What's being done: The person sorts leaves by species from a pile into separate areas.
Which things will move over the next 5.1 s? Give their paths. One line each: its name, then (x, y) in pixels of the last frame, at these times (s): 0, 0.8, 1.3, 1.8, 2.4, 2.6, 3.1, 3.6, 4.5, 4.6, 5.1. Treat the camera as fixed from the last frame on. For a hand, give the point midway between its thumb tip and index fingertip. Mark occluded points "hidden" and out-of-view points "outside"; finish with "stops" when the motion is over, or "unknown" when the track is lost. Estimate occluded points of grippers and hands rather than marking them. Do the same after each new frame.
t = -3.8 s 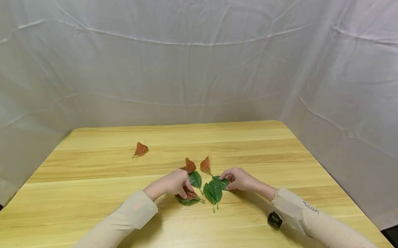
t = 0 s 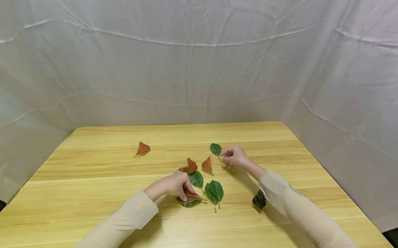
red leaf: (192, 165) (192, 165) (192, 165) (192, 165) (192, 165) (192, 165) (192, 165) (192, 166) (193, 164) (194, 163) (190, 152)
red leaf with pale underside: (183, 170) (183, 170) (183, 170) (183, 170) (183, 170) (183, 170) (183, 170) (183, 170) (183, 170) (183, 170) (176, 163)
left hand: (191, 197) (191, 197) (191, 196) (191, 191) (193, 172) (192, 168) (190, 160) (191, 159) (195, 162) (194, 161) (190, 153)
right hand: (224, 158) (221, 181) (217, 188) stops

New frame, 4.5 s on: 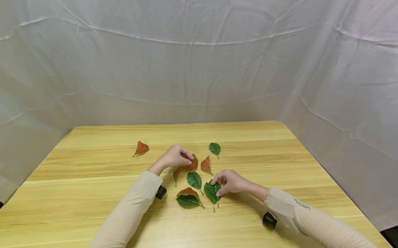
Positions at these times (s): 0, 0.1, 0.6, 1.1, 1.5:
red leaf: (192, 163) (193, 163) (189, 152) (185, 149) (178, 148)
red leaf with pale underside: (178, 172) (178, 172) (174, 163) (174, 164) (168, 164)
left hand: (193, 161) (193, 161) (189, 153) (185, 148) (178, 148)

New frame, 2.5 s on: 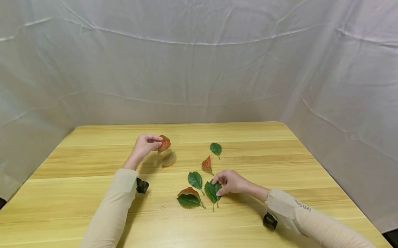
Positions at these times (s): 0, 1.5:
red leaf: (164, 143) (153, 149)
left hand: (163, 141) (153, 145)

